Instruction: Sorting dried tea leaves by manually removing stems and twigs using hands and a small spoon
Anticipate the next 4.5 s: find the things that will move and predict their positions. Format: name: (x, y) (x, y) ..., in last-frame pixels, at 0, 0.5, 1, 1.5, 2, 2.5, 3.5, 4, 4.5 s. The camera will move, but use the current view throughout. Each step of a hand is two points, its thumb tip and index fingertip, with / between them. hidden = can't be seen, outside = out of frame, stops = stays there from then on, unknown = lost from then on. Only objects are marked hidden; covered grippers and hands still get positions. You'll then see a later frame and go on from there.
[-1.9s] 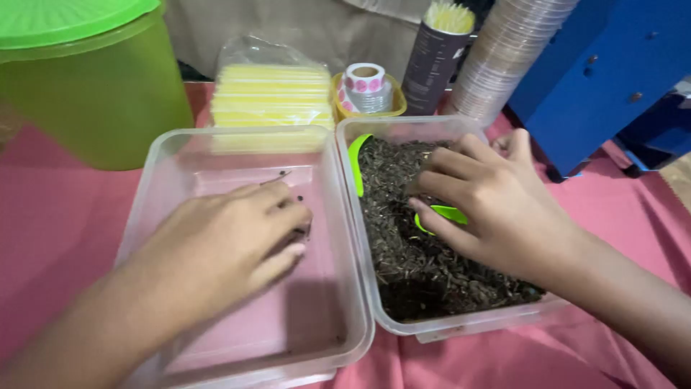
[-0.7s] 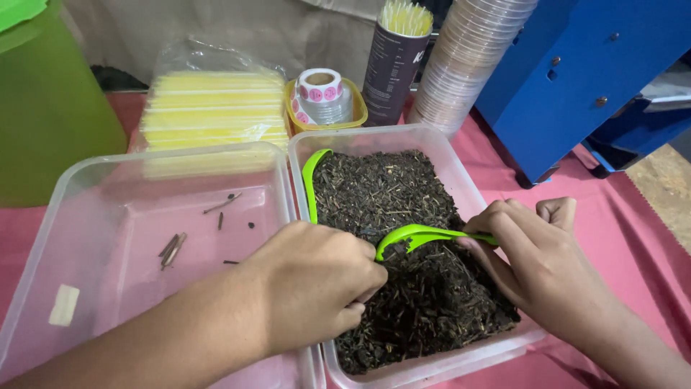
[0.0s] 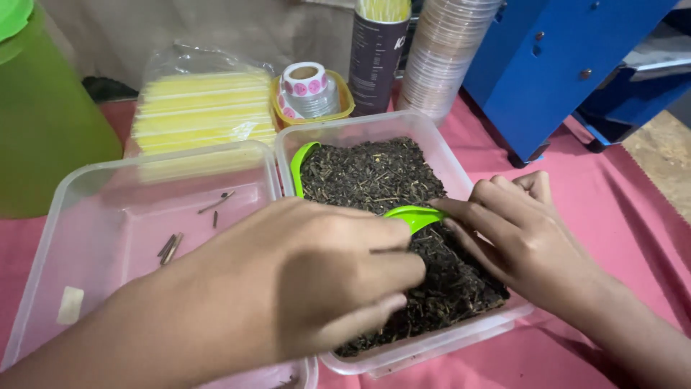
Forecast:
green plastic spoon: (417, 217) (425, 216) (398, 239) (384, 242) (395, 212) (401, 210) stops
left hand: (398, 295)/(378, 287) (300, 348)/outside (524, 367)/outside (440, 198)/(432, 194) (352, 315)/(340, 295) (355, 279)/(335, 278) (334, 308)/(339, 313) (381, 300)/(360, 299) (376, 302)/(374, 298)
right hand: (453, 227)/(435, 202) (468, 210)/(458, 202) (444, 224)/(429, 232) (414, 228)/(411, 222) (426, 208)/(418, 197) (432, 200)/(424, 197) (436, 200)/(428, 201) stops

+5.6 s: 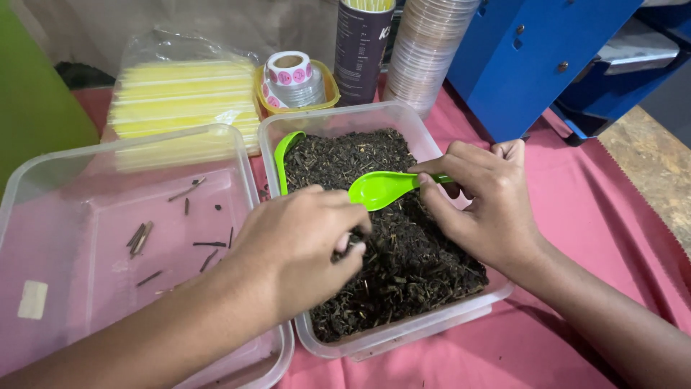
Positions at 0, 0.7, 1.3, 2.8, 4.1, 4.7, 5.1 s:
green plastic spoon: (389, 187) (419, 174) (420, 181) (418, 180) (423, 177) stops
thin brown tea twig: hidden hidden hidden (389, 213) (402, 216) stops
left hand: (358, 245)/(363, 238) (370, 229)/(365, 227) (348, 180)/(356, 174) (378, 198)/(356, 224) (393, 216)/(382, 218) (394, 221)/(385, 222) (394, 223)/(389, 222)
right hand: (423, 175)/(411, 179) (443, 164)/(441, 166) (441, 175)/(451, 177) (437, 183)/(441, 176) (406, 225)/(412, 208) (418, 219)/(417, 216) (418, 220)/(418, 217)

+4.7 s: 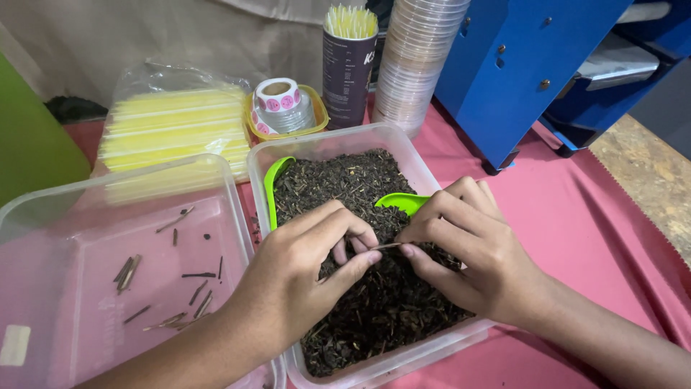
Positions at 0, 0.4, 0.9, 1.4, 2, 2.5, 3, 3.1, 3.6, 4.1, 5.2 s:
green plastic spoon: (404, 202) (404, 202) (404, 202) (404, 202) (404, 202) (404, 202) (404, 202) (404, 202) (401, 197) (376, 171) (387, 182)
thin brown tea twig: (387, 246) (390, 247) (391, 246) (391, 246) (389, 250) (390, 250) (373, 231) (375, 227) (373, 229) (368, 233) (362, 218)
left hand: (379, 252)/(369, 253) (379, 253)/(373, 252) (376, 252)/(374, 255) (378, 252)/(373, 255) (381, 260)/(375, 258) (376, 257)/(371, 259) (360, 241)/(361, 245) (359, 238)/(363, 240) (355, 244)/(353, 250) (356, 247)/(347, 251) (346, 237)/(342, 236)
right hand: (402, 249)/(402, 245) (403, 250)/(403, 245) (401, 251)/(403, 247) (400, 250)/(406, 244) (400, 249)/(409, 245) (398, 256)/(405, 247) (423, 214)/(420, 171) (415, 213)/(413, 161) (423, 184)/(433, 182) (402, 166)/(400, 160) (412, 180)/(404, 174)

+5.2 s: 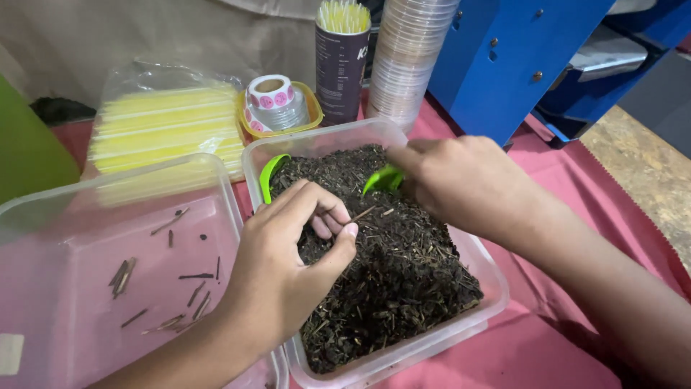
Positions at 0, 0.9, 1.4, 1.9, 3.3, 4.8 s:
green plastic spoon: (384, 178) (382, 158) (387, 171) (386, 202) (386, 216) (387, 221)
right hand: (409, 176)/(401, 171) (414, 156)/(392, 141) (399, 172)/(394, 174) (415, 212)/(391, 194) (395, 207)/(376, 201) (397, 204)/(388, 203)

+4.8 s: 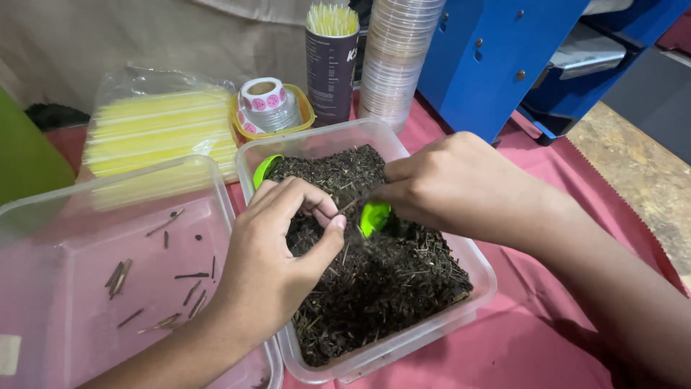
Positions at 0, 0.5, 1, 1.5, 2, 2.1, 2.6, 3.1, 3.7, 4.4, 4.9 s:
green plastic spoon: (375, 215) (394, 188) (395, 218) (384, 188) (399, 206) (394, 205) (426, 208) (378, 219) (398, 223) (420, 228) (394, 218)
right hand: (386, 200)/(377, 199) (403, 190)/(420, 183) (418, 222)/(396, 204) (382, 192)/(413, 189) (418, 202)/(450, 202) (410, 201)/(436, 200) (470, 225)/(467, 252) (416, 226)/(429, 234) (468, 232)/(471, 251) (471, 218)/(479, 240) (415, 215)/(405, 206)

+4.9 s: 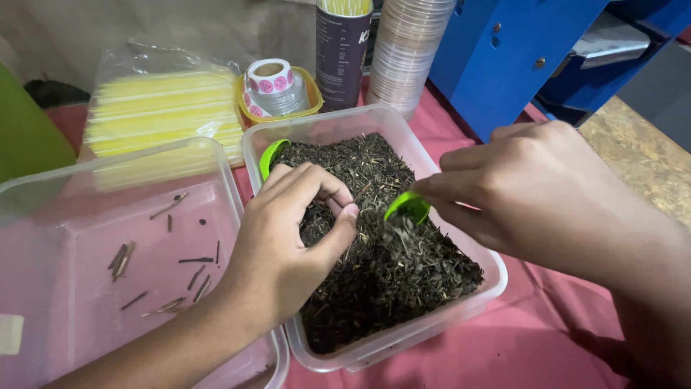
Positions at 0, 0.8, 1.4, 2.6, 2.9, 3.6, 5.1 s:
green plastic spoon: (407, 204) (398, 186) (430, 217) (387, 163) (382, 170) (387, 188) (384, 167)
thin brown tea twig: (360, 197) (361, 189) (360, 189) (333, 169) (332, 169) (336, 181) (367, 207)
left hand: (350, 213)/(345, 215) (348, 210)/(347, 211) (349, 211)/(344, 214) (327, 187)/(325, 196) (327, 188)/(325, 197) (334, 197)/(330, 203) (361, 216)/(354, 221)
right hand: (429, 202)/(418, 192) (405, 180)/(429, 182) (414, 233)/(432, 225) (396, 145)/(421, 159) (396, 172)/(396, 167) (390, 187)/(387, 170) (389, 160)/(390, 150)

